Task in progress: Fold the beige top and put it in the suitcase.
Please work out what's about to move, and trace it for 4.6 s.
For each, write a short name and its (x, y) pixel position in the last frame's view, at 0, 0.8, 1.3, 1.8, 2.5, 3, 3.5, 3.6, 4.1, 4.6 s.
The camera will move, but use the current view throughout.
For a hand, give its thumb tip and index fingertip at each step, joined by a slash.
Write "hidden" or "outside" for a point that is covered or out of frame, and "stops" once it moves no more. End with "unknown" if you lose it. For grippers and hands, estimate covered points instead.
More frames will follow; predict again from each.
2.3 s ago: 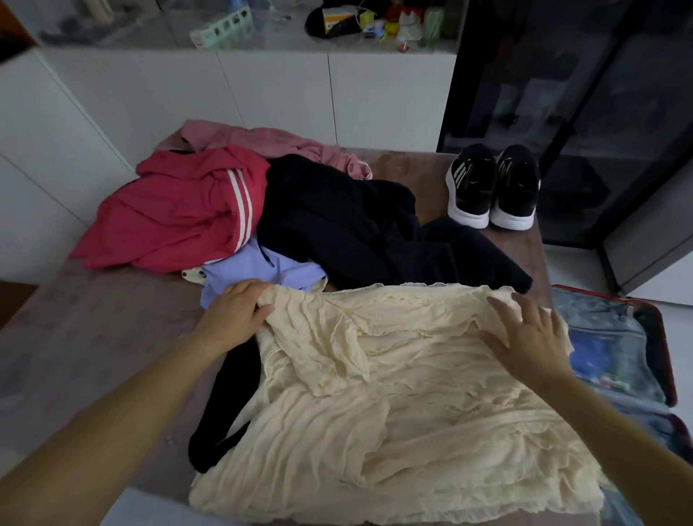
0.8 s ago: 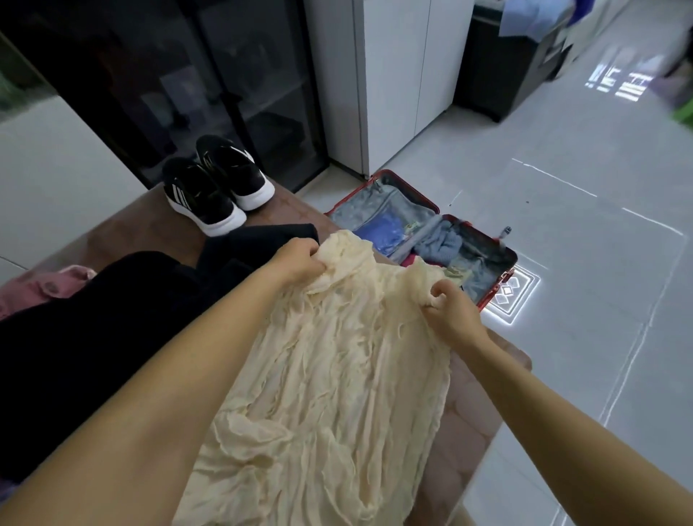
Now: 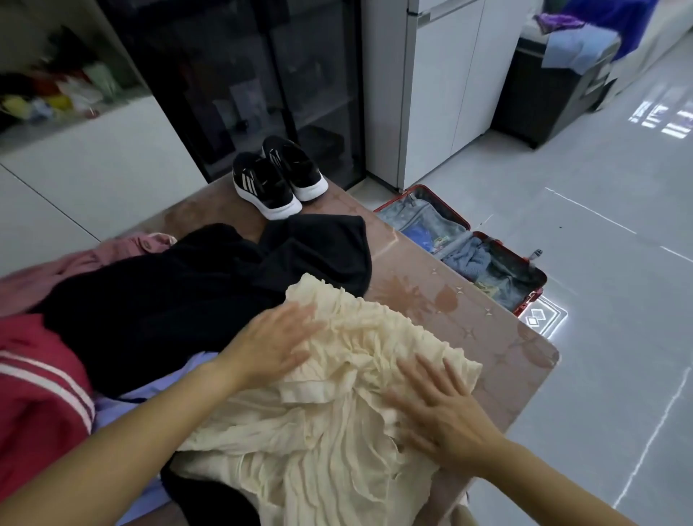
beige pleated top with black collar: (341, 407) (338, 400) (363, 377) (320, 412) (324, 440) (335, 425) (365, 416) (373, 428) (363, 406) (369, 407)
left hand: (309, 344)/(320, 322) (321, 300)/(321, 297) (322, 282)/(329, 269) (222, 348)/(257, 337) (208, 480)/(233, 394) (233, 517)/(251, 399) (236, 455)/(252, 435) (242, 458)/(237, 448) (284, 352)/(263, 348) (293, 387)/(311, 366)
right hand: (398, 425)/(383, 388) (439, 343)/(447, 352) (451, 320)/(451, 314) (378, 456)/(368, 437) outside/(314, 524) (403, 488)/(382, 484) (430, 432)/(421, 395) (443, 410)/(436, 380) (422, 332)/(438, 316) (445, 374)/(411, 363)

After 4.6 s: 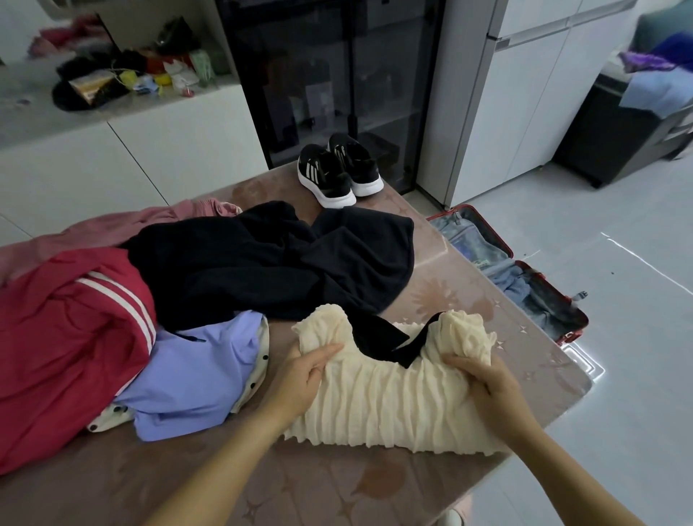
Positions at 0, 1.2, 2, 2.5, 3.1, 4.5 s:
beige pleated top with black collar: (392, 388) (487, 354) (490, 351) (563, 310) (615, 307) (525, 315)
left hand: (326, 355)/(347, 339) (442, 300)/(451, 292) (439, 333)/(372, 332) (521, 300)/(520, 268) (602, 314)/(566, 305) (526, 329)/(521, 317)
right hand: (470, 376)/(439, 357) (552, 321)/(524, 304) (555, 329)/(528, 311) (600, 299)/(596, 270) (637, 301)/(624, 280) (534, 314)/(528, 309)

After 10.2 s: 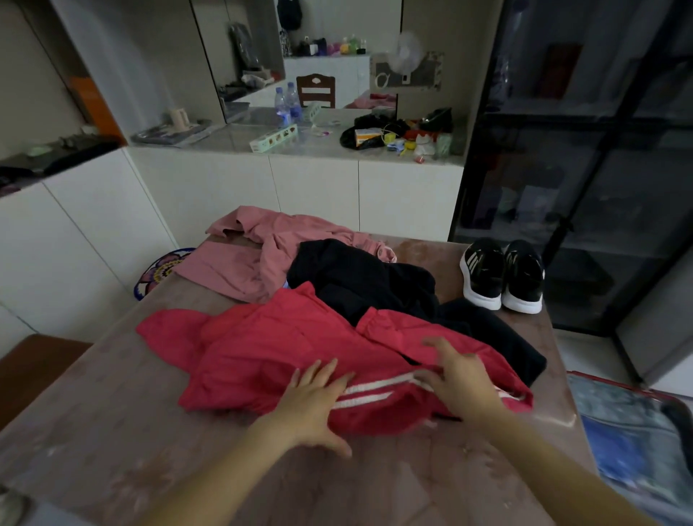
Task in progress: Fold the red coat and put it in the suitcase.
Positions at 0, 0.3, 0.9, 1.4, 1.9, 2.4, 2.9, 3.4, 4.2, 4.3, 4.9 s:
red coat with white sleeve stripes: (319, 363) (360, 355) (350, 385) (361, 393) (358, 383) (389, 387) (409, 389) (457, 421) hidden hidden hidden
left hand: (352, 456)/(349, 375) (348, 339)/(334, 344) (357, 323)/(330, 307) (313, 381)/(296, 367) (327, 275)/(329, 284) (381, 310)/(353, 290) (424, 279)/(420, 278) (445, 269)/(479, 267) unknown
right hand: (410, 372)/(421, 340) (458, 286)/(456, 272) (421, 370)/(439, 335) (485, 381)/(472, 345) (454, 341)/(438, 331) (498, 343)/(506, 348) (553, 349)/(553, 342) outside/(675, 370) unknown

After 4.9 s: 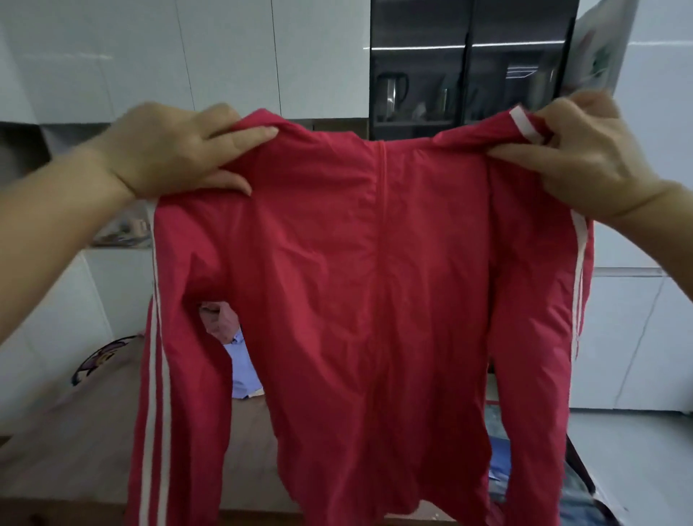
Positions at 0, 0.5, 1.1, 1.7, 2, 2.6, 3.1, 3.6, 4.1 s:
red coat with white sleeve stripes: (374, 314) (347, 300) (332, 348) (334, 366) (338, 388) (339, 384) (335, 361) (329, 347) (324, 333)
left hand: (254, 185)/(271, 122) (283, 212)/(299, 182) (298, 375)/(299, 343) (260, 434)/(275, 395) (263, 476)/(258, 456) (229, 421)/(209, 413) (146, 366)/(146, 367) unknown
right hand: (498, 151)/(527, 133) (416, 191)/(410, 195) (387, 367)/(392, 357) (425, 421)/(407, 394) (423, 448)/(417, 434) (382, 419)/(389, 404) (362, 398)/(374, 393) (292, 353)/(298, 340) (283, 371)/(278, 352)

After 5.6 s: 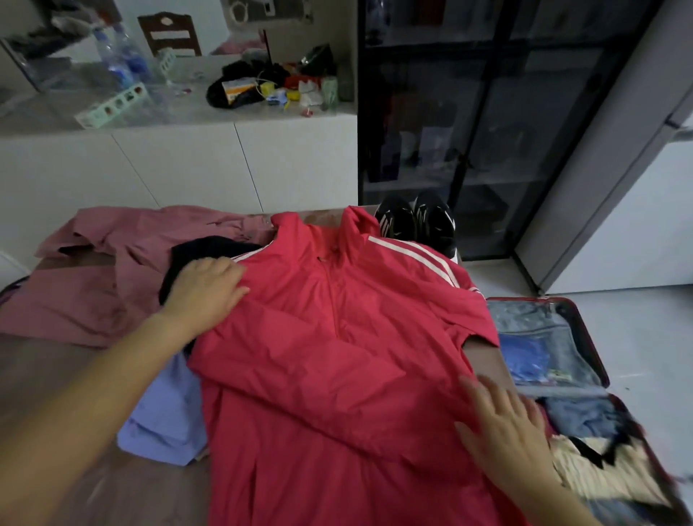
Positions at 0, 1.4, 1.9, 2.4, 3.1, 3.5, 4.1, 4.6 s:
red coat with white sleeve stripes: (341, 380) (339, 356) (340, 375) (340, 395) (347, 391) (350, 382) (348, 364) (345, 354)
left hand: (249, 295)/(239, 275) (349, 272)/(348, 279) (327, 290)/(334, 298) (232, 354)/(258, 358) (290, 516)/(270, 513) (259, 524)/(243, 489) (287, 214)/(273, 210) (285, 205)/(282, 207)
right hand: (458, 429)/(466, 386) (407, 397)/(396, 392) (417, 309)/(431, 287) (343, 358)/(329, 362) (430, 353)/(405, 321) (431, 308)/(428, 288) (364, 231)/(370, 213) (361, 209)/(361, 182)

